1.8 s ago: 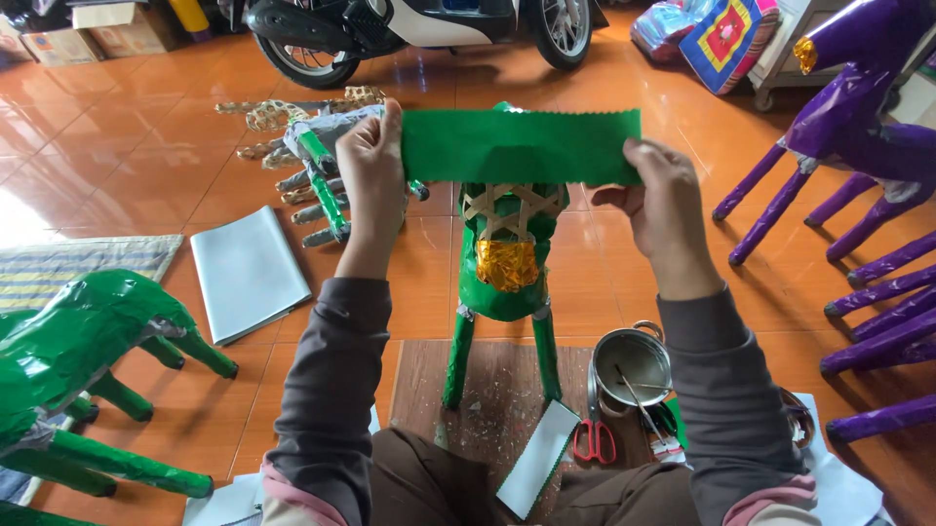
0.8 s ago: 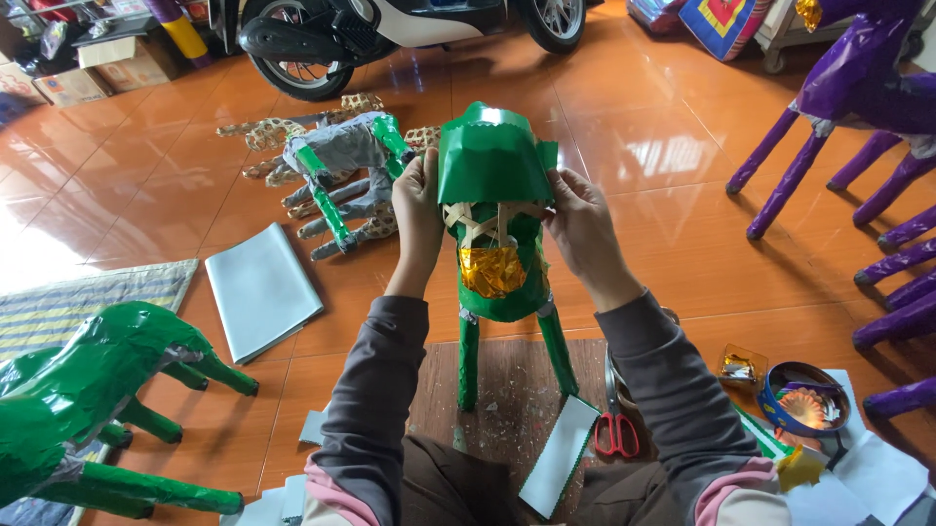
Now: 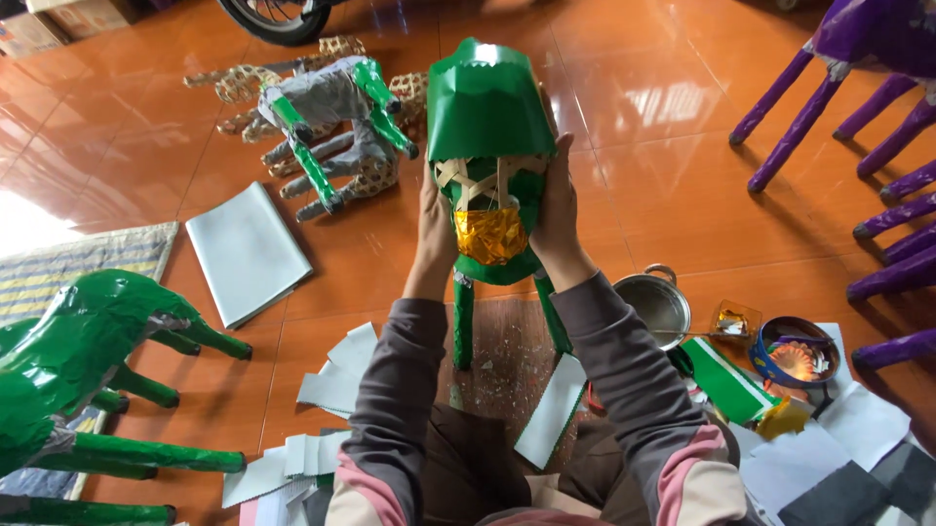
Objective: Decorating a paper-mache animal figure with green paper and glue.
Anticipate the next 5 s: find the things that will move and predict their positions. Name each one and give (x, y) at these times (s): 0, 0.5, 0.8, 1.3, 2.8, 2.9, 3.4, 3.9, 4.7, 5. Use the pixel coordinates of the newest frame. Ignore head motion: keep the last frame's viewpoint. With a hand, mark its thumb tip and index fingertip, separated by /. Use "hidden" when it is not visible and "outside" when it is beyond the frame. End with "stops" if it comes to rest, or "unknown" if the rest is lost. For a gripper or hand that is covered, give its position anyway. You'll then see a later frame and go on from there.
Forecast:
green paper strip with white back: (551, 411) (551, 411) (551, 411) (575, 415) (522, 402) (523, 407) (533, 391) (527, 394) stops
thin wooden glue brush: (646, 350) (646, 350) (646, 350) (627, 352) (524, 380) (524, 374) (544, 447) (548, 391) (522, 364) (557, 391)
left hand: (450, 181)/(441, 145) (414, 231)/(405, 204) (524, 421)/(519, 416) (551, 443)/(539, 434) (525, 436)/(519, 431) (526, 442)/(526, 436) (530, 422)/(539, 426) (524, 424)/(534, 424) stops
right hand: (550, 159)/(533, 128) (576, 202)/(578, 177) (641, 373)/(655, 345) (627, 384)/(628, 370) (555, 407)/(540, 392) (554, 410)/(540, 389) (586, 483)/(576, 463) (573, 422)/(562, 404) (546, 395)/(534, 378) (574, 411)/(554, 388)

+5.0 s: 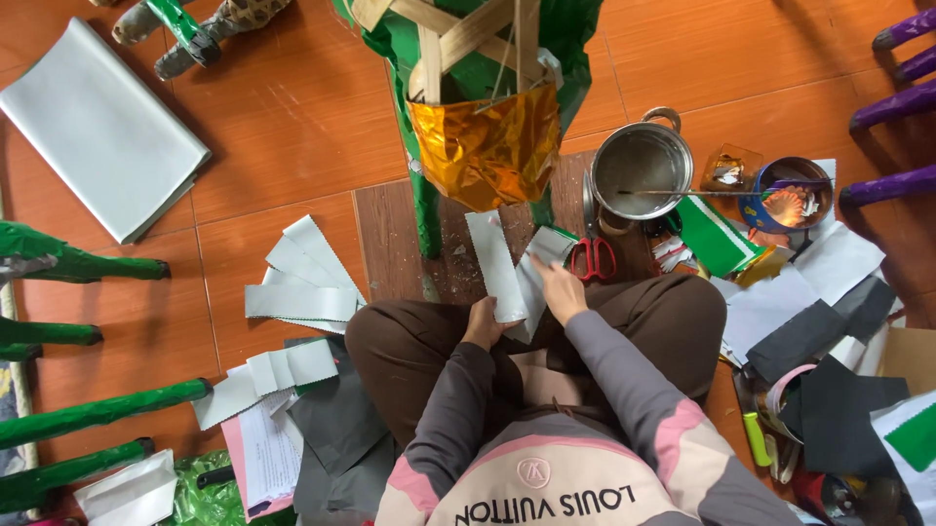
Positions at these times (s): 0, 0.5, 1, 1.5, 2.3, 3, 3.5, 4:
green paper-mache animal with gold muzzle: (483, 80) (483, 80) (483, 80) (483, 80) (483, 80) (483, 80) (443, 38) (438, 56)
green paper strip with white back: (496, 266) (496, 259) (511, 226) (504, 248) outside outside outside outside
thin wooden glue brush: (532, 262) (592, 243) (645, 204) stops
left hand: (495, 296)/(507, 292) (492, 287)/(503, 286) (487, 229)/(502, 224) (455, 266)/(441, 251) outside outside outside outside
right hand: (551, 279)/(529, 257) (580, 284)/(575, 263) (559, 249)/(551, 231) (608, 223)/(602, 219) outside outside outside outside

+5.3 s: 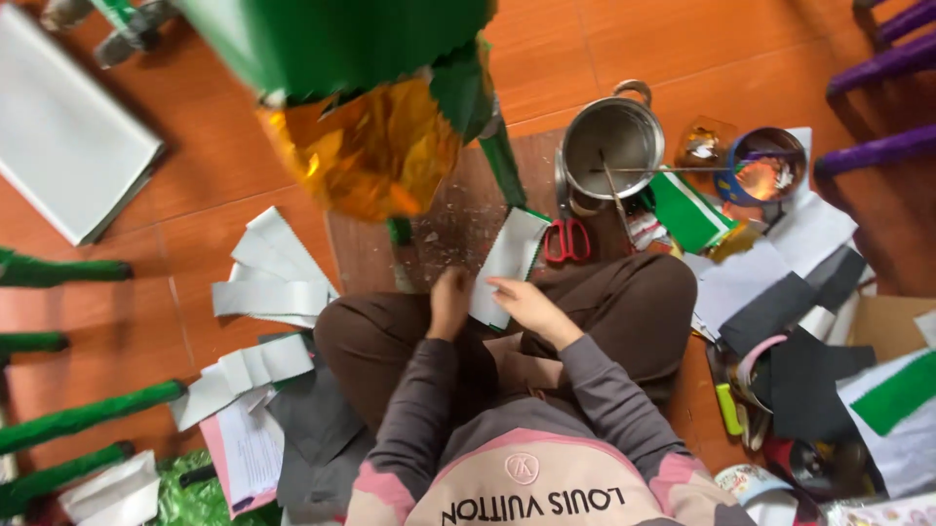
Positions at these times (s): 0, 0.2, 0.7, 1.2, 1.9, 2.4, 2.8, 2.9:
green paper strip with white back: (507, 266) (507, 266) (507, 266) (472, 256) (465, 254) stops
thin wooden glue brush: (614, 196) (612, 179) (583, 188) (572, 199) (461, 230) (489, 310) (511, 295) (485, 255)
left hand: (471, 278)/(462, 271) (492, 290)/(467, 277) (482, 288)/(471, 273) (465, 284)/(461, 282) stops
right hand: (500, 284)/(492, 275) (582, 216)/(579, 207) (591, 233)/(592, 210) (579, 237)/(573, 227) (496, 249)/(482, 239) (528, 337)/(516, 325) (536, 325)/(526, 308) (513, 292)/(501, 271)

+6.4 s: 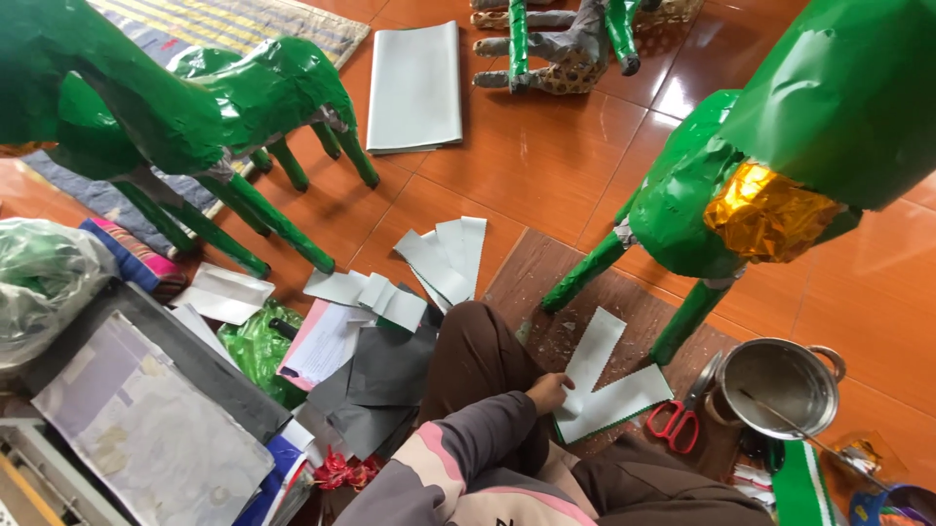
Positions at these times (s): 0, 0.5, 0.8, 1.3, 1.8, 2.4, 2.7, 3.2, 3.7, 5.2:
green paper strip with white back: hidden hidden hidden hidden (901, 43) (901, 43) (901, 43) (901, 43) (901, 43) (882, 41)
green paper strip with white back: (841, 124) (841, 124) (841, 124) (841, 124) (841, 124) (841, 124) (841, 124) (841, 124) (841, 124) (850, 105)
green paper strip with white back: (591, 358) (586, 354) (594, 356) (587, 343) (613, 374) (676, 359) (780, 222) (783, 170) (771, 173) (748, 179)
thin wooden glue brush: hidden hidden hidden hidden (692, 416) (748, 427) (779, 433) stops
left hand: (560, 394)/(575, 387) (557, 391)/(570, 387) (558, 394)/(576, 391) (569, 378)/(570, 371) (608, 358)/(610, 353) (614, 345)/(620, 328) (613, 164)/(639, 164) (670, 89)/(690, 116) (699, 93)/(719, 119) (732, 127)/(738, 128)

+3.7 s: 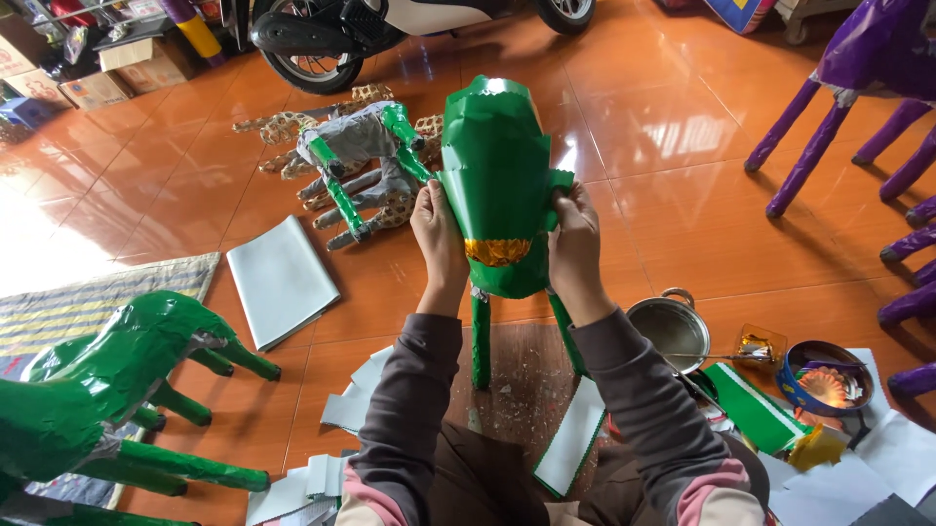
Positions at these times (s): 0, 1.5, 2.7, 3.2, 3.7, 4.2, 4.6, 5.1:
green paper-mache animal with gold muzzle: (502, 219) (491, 209) (490, 203) (488, 203) (489, 210) (493, 212) (493, 201) (491, 203)
left hand: (431, 182)/(454, 190) (462, 191)/(465, 190) (436, 208)/(442, 178) (431, 207)/(469, 187) (428, 188)/(428, 149) (440, 205)/(480, 188) (431, 220)/(448, 183) (447, 223)/(454, 188)
right hand: (559, 189)/(547, 185) (548, 184)/(537, 184) (536, 208)/(539, 169) (531, 214)/(529, 174) (563, 186)/(556, 134) (561, 190)/(541, 144) (544, 210)/(547, 171) (542, 216)/(527, 190)

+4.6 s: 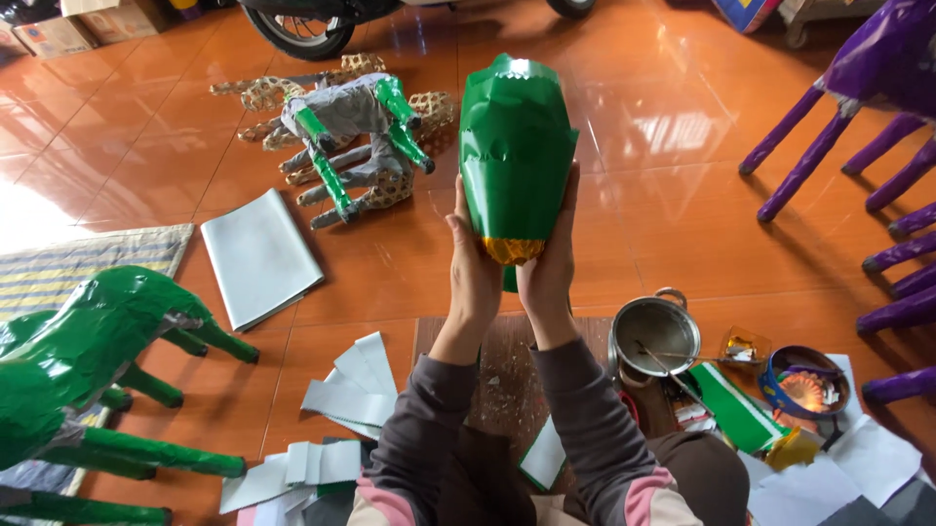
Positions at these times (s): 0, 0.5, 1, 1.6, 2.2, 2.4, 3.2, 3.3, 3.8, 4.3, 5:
green paper-mache animal with gold muzzle: (515, 197) (512, 199) (512, 201) (511, 205) (521, 215) stops
green paper strip with white back: (516, 202) (514, 203) (515, 202) (512, 207) (523, 210) (527, 205) (527, 205) (527, 205) (527, 205) (540, 207) (532, 212)
left hand: (446, 216)/(462, 174) (465, 220)/(470, 179) (490, 223)/(478, 180) (489, 228)/(487, 190) (474, 226)/(496, 190) (457, 247)/(462, 221) (555, 258)/(552, 250) (555, 257)/(561, 257) (555, 258)/(560, 253) (572, 297)/(532, 256) (559, 258)/(555, 246)
right hand: (573, 210)/(574, 166) (566, 215)/(549, 185) (547, 214)/(538, 199) (530, 215)/(520, 199) (619, 199)/(570, 171) (601, 211)/(562, 186) (581, 220)/(572, 191) (587, 219)/(576, 190) (586, 212)/(578, 181) (559, 83)/(553, 62) (539, 74)/(535, 84)

